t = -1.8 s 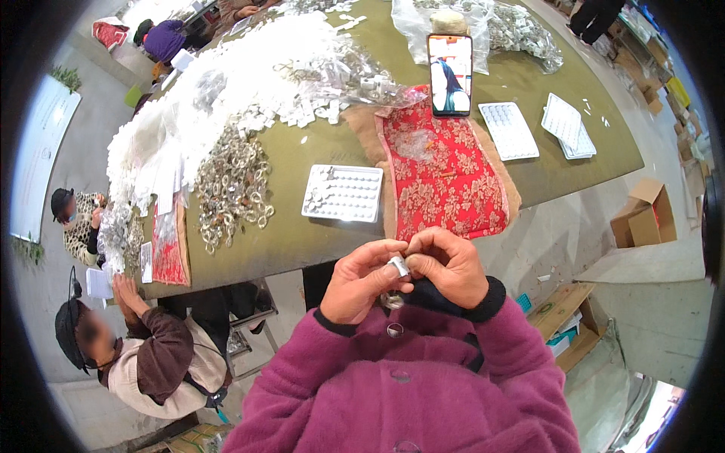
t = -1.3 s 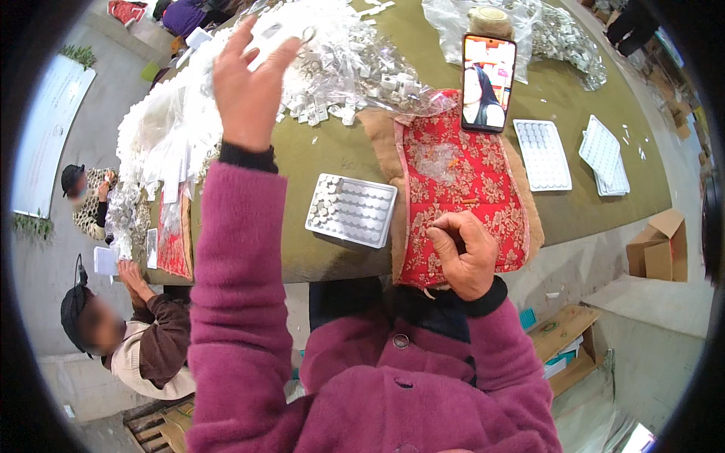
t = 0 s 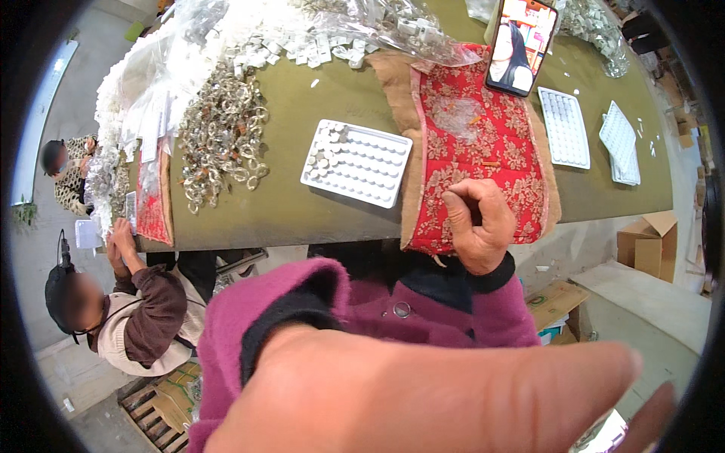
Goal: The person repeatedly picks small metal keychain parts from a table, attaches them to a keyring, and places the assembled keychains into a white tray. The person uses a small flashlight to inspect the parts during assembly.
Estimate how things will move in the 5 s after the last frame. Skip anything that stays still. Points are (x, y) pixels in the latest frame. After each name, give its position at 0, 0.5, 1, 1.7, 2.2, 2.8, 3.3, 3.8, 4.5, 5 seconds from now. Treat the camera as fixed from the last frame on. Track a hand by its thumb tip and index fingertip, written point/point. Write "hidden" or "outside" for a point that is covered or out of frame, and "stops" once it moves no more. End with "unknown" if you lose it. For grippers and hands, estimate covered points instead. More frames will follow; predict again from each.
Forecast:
metal keyring with small light insert: hidden hidden hidden hidden hidden (253, 181) (297, 209) (320, 240) (379, 252) (375, 238)
left hand: outside outside/(590, 452) (588, 437)/(596, 434) outside (253, 191)/(247, 172) (242, 183)/(241, 179) (293, 226)/(281, 224) (315, 245)/(305, 236) (355, 258)/(347, 248) (370, 247)/(369, 236)
right hand: (447, 196)/(456, 190) (446, 197)/(455, 191) (445, 195)/(455, 191) (444, 197)/(453, 192) (433, 199)/(444, 194) (436, 199)/(443, 194) (297, 224)/(296, 197) (331, 242)/(324, 224) (368, 250)/(366, 239) (380, 246)/(374, 223)

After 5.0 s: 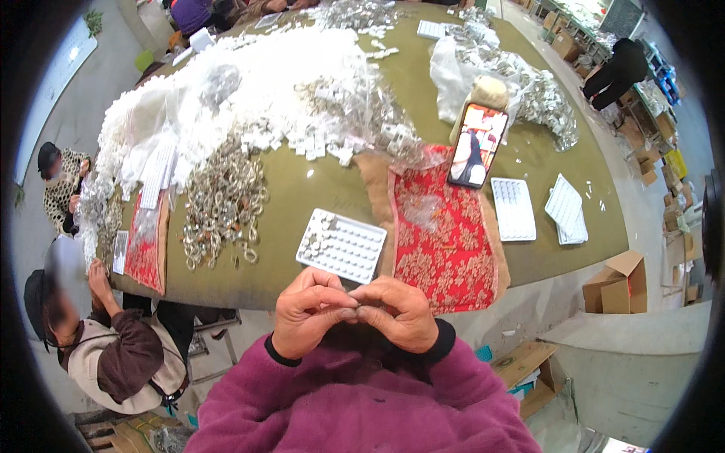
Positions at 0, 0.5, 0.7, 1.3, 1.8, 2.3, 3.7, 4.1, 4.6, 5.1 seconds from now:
metal keyring with small light insert: (357, 306) (388, 266) (392, 264) (396, 260) (351, 312) (338, 325) hidden (363, 338) (349, 329) (353, 333)
white hinged plastic casing: hidden hidden hidden (278, 239) (314, 306) (323, 325) (335, 326) (327, 320) (333, 316) (331, 323)
left hand: (352, 313)/(353, 304) (308, 156)/(300, 147) (308, 162)/(304, 160) (265, 248)/(270, 234) (323, 323)/(324, 301) (332, 333)/(330, 312) (337, 326)/(333, 314) (335, 330)/(333, 310) (330, 319)/(343, 308) (338, 325)/(333, 309)
right hand: (361, 312)/(356, 294) (396, 272)/(397, 261) (398, 270)/(400, 261) (401, 265)/(403, 258) (362, 315)/(363, 308) (344, 328)/(343, 321) (349, 319)/(356, 311) (354, 319)/(353, 322) (353, 323)/(354, 320) (350, 324)/(352, 318)

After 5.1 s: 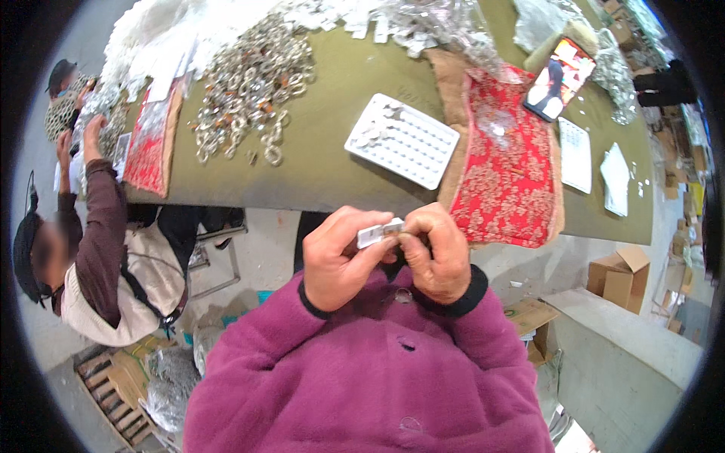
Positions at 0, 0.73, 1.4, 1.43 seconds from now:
metal keyring with small light insert: (404, 248) (409, 257) (376, 199) (375, 199)
white hinged plastic casing: (379, 232) (370, 226) (344, 178) (344, 176)
left hand: (387, 236)/(386, 215) (380, 237)/(379, 213) (353, 192)/(357, 173) (352, 194)/(358, 174)
right hand: (401, 236)/(408, 229) (407, 231)/(402, 231) (387, 136)/(396, 124) (387, 136)/(396, 125)

